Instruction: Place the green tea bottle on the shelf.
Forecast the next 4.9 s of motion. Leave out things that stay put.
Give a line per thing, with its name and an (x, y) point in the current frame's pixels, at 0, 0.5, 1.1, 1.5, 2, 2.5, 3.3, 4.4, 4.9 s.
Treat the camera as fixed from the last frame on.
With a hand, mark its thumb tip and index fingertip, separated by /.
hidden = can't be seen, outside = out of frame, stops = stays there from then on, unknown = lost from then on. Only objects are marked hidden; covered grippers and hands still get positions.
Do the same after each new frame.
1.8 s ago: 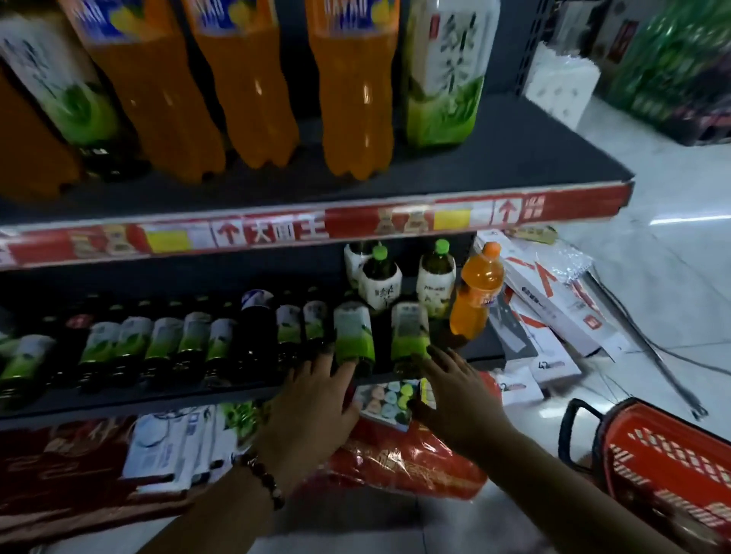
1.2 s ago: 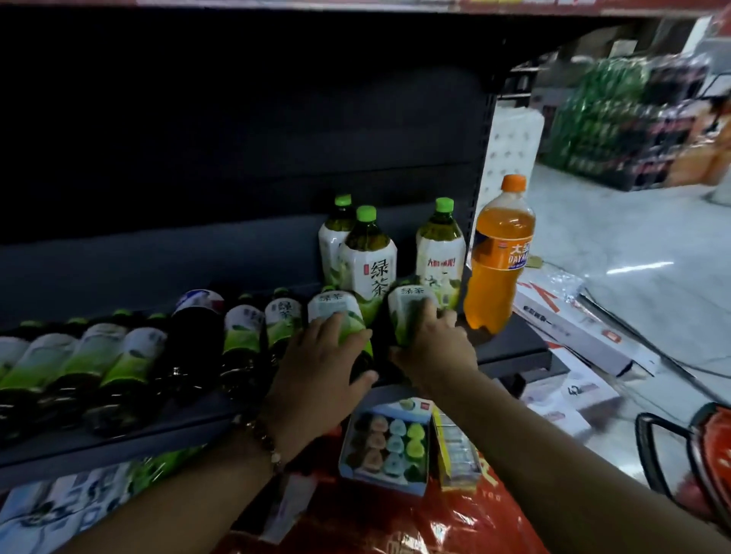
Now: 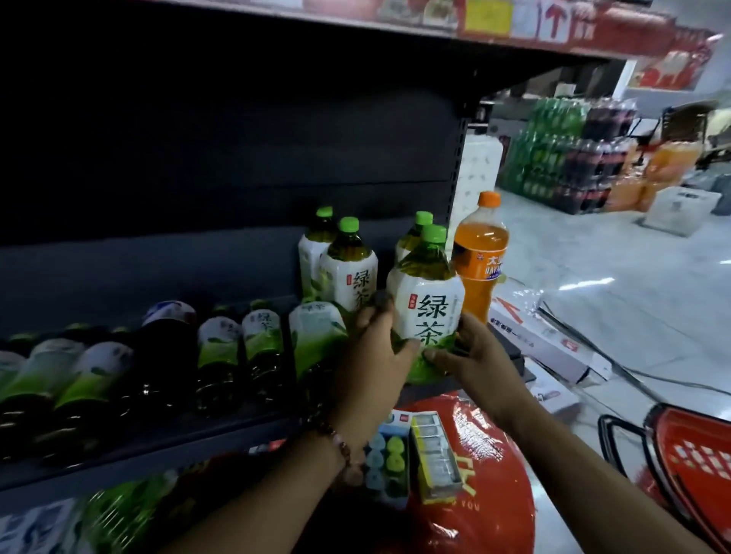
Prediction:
large green tea bottle: (319, 343) (319, 343) (314, 340) (314, 345) (336, 384) (326, 376) (335, 318) (350, 314) (350, 314)
left hand: (416, 333)/(394, 292) (384, 343)/(382, 300) (266, 422)/(263, 363) (268, 407)/(269, 344) (260, 394)/(264, 349) (297, 371)/(307, 376) (350, 356)/(313, 301) (266, 382)/(260, 332) (214, 425)/(211, 364)
right hand: (427, 356)/(433, 317) (426, 358)/(431, 329) (281, 369)/(325, 328) (291, 373)/(336, 343) (344, 369)/(347, 374) (343, 369)/(345, 370) (348, 358)/(353, 313) (318, 384)/(316, 336) (234, 365)/(262, 393)

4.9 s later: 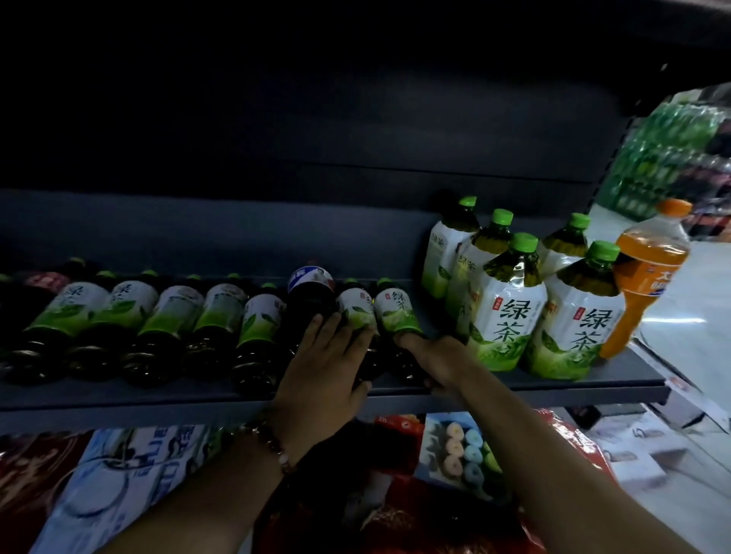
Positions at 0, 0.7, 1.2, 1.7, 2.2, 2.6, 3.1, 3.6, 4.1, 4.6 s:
small green tea bottle: (400, 326) (411, 350) (431, 299) stops
small green tea bottle: (359, 315) (359, 315) (359, 315) (359, 315) (357, 325) (374, 359) (377, 307) (396, 302) stops
large Dayao cola bottle with red cap: (308, 303) (308, 303) (308, 303) (308, 303) (308, 303) (308, 303) (308, 303) (308, 303) (308, 303) (310, 322)
left hand: (368, 386)/(365, 330) (383, 364)/(373, 317) (381, 375)/(374, 317) (374, 366)/(369, 311) (350, 366)/(350, 314) (368, 351)/(362, 338) (394, 356)/(359, 302) (397, 338)/(367, 282) (310, 390)/(305, 337) (265, 387)/(260, 353)
right hand: (391, 335)/(407, 366) (411, 367)/(411, 380) (406, 343)/(423, 323) (411, 352)/(432, 328) (352, 335)/(361, 352) (376, 373)/(372, 382) (373, 367)/(385, 334) (382, 356)/(400, 335) (328, 374)/(334, 318) (279, 348)/(328, 325)

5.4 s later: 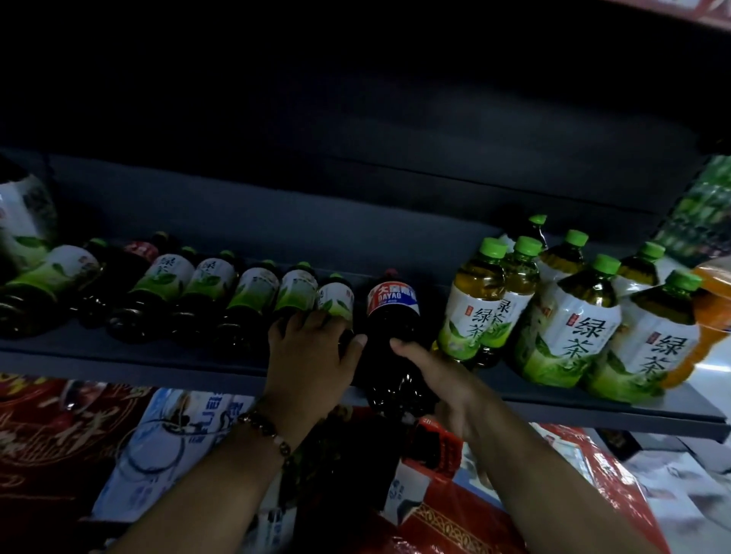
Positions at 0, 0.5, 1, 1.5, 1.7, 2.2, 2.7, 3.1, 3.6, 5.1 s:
large Dayao cola bottle with red cap: (394, 340) (393, 282) (391, 281) (419, 282) stops
small green tea bottle: (335, 304) (335, 304) (335, 304) (335, 304) (335, 304) (341, 313) (343, 342) (343, 300) (365, 300) (364, 293)
left hand: (363, 335)/(347, 336) (393, 331)/(377, 306) (397, 329)/(379, 308) (411, 323)/(384, 300) (391, 343)/(372, 310) (304, 378)/(304, 325) (325, 337)/(325, 342) (356, 343)/(344, 317) (364, 335)/(339, 289) (248, 345)/(240, 326)
right hand: (384, 343)/(391, 353) (382, 354)/(389, 319) (385, 351)/(420, 302) (396, 370)/(426, 307) (399, 380)/(408, 325) (315, 324)/(357, 334) (348, 343)/(354, 350) (344, 370)/(347, 332) (358, 386)/(357, 320) (271, 336)/(298, 325)

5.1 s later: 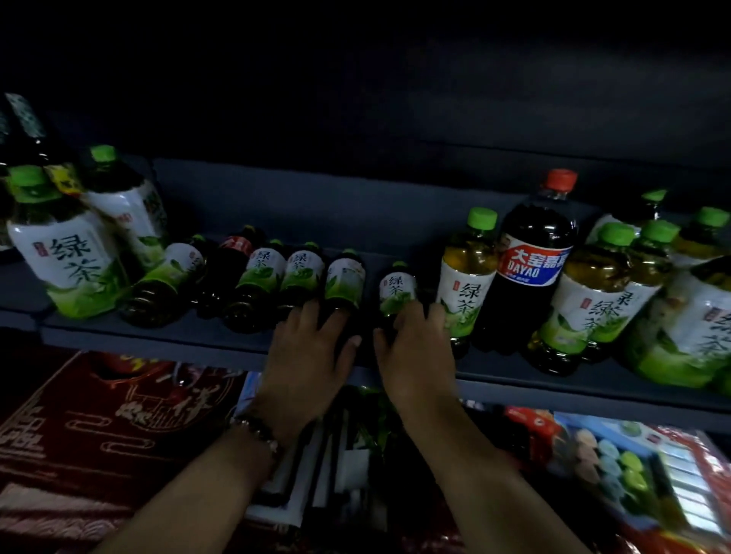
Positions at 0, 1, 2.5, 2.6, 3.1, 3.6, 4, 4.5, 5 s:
small green tea bottle: (396, 299) (395, 277) (417, 281) stops
small green tea bottle: (343, 288) (343, 288) (353, 307) (355, 312) (347, 344) (332, 309) (354, 289) (366, 276) (367, 271)
left hand: (353, 337)/(340, 318) (405, 327)/(382, 266) (311, 367)/(306, 310) (312, 371)/(309, 312) (329, 337)/(335, 332) (344, 340)/(339, 311) (356, 330)/(342, 271) (369, 312)/(343, 259) (297, 339)/(292, 298)
right hand: (375, 328)/(398, 317) (383, 348)/(388, 308) (322, 334)/(347, 316) (327, 341)/(363, 324) (342, 352)/(348, 351) (327, 381)/(346, 331) (339, 361)/(348, 296) (347, 366)/(358, 296) (315, 372)/(320, 310)

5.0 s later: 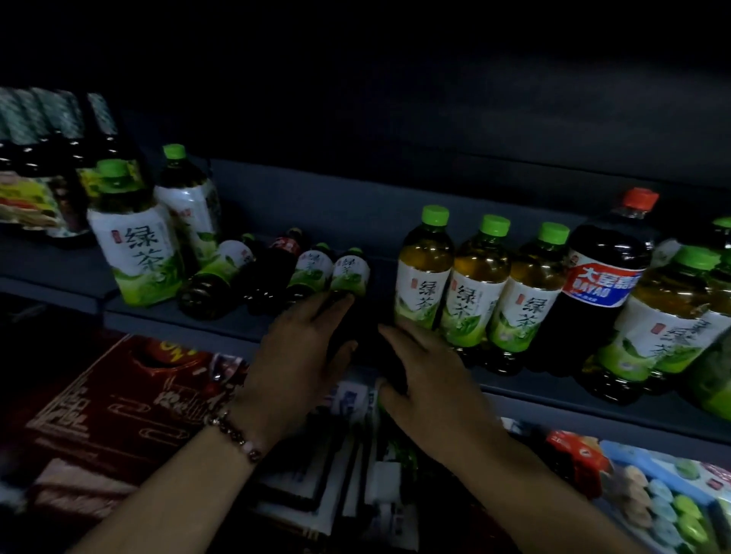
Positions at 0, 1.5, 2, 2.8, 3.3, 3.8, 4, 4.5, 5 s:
small green tea bottle: (348, 280) (354, 326) (360, 282) (374, 270) stops
small green tea bottle: (308, 278) (308, 278) (308, 278) (308, 278) (311, 273) (314, 302) (308, 325) (301, 309) (314, 272)
left hand: (353, 342)/(346, 301) (355, 325)/(359, 325) (377, 329)/(359, 275) (373, 312)/(355, 260) (266, 351)/(259, 301) (254, 351)/(249, 307) (267, 343)/(270, 324) (311, 318)/(309, 313) (319, 307)/(307, 260)
right hand: (372, 377)/(378, 314) (349, 365)/(353, 342) (352, 363)/(387, 296) (351, 360)/(371, 299) (274, 330)/(291, 276) (283, 327)/(329, 315) (282, 340)/(299, 343) (281, 365)/(317, 313) (289, 351)/(330, 283)

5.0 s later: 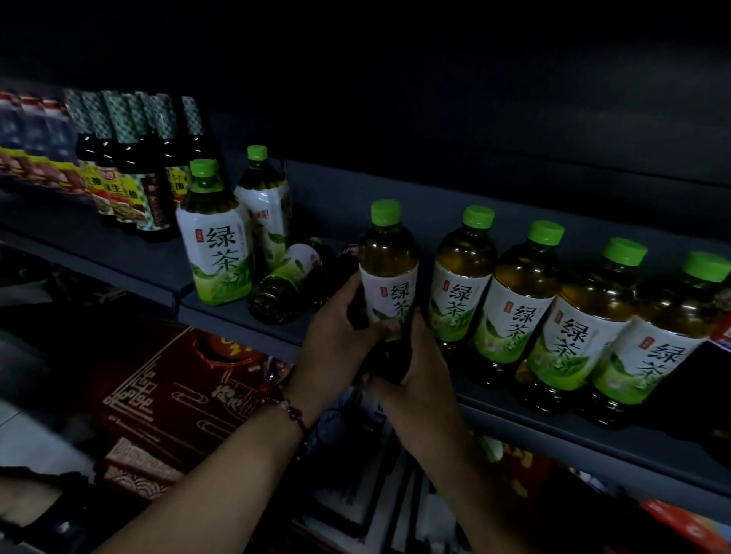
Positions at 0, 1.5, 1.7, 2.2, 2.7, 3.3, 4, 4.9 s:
small green tea bottle: (388, 286) (412, 277) stops
small cola bottle with yellow cap: (339, 274) (324, 291) (322, 305) (321, 328) (329, 272) (348, 243) (355, 237) (355, 237)
small green tea bottle: (287, 281) (287, 281) (287, 281) (287, 281) (287, 281) (287, 281) (287, 281) (283, 310)
left hand: (395, 326)/(385, 273) (255, 374)/(258, 309) (271, 350)/(277, 311) (339, 327)/(340, 326) (353, 327)/(334, 273) (367, 281)/(344, 240) (295, 316)/(295, 270) (234, 328)/(232, 302)
right hand: (359, 372)/(407, 299) (301, 339)/(329, 301) (303, 340)/(340, 321) (323, 374)/(349, 352) (313, 355)/(353, 291) (332, 333)/(353, 267) (303, 337)/(312, 283) (260, 305)/(269, 316)

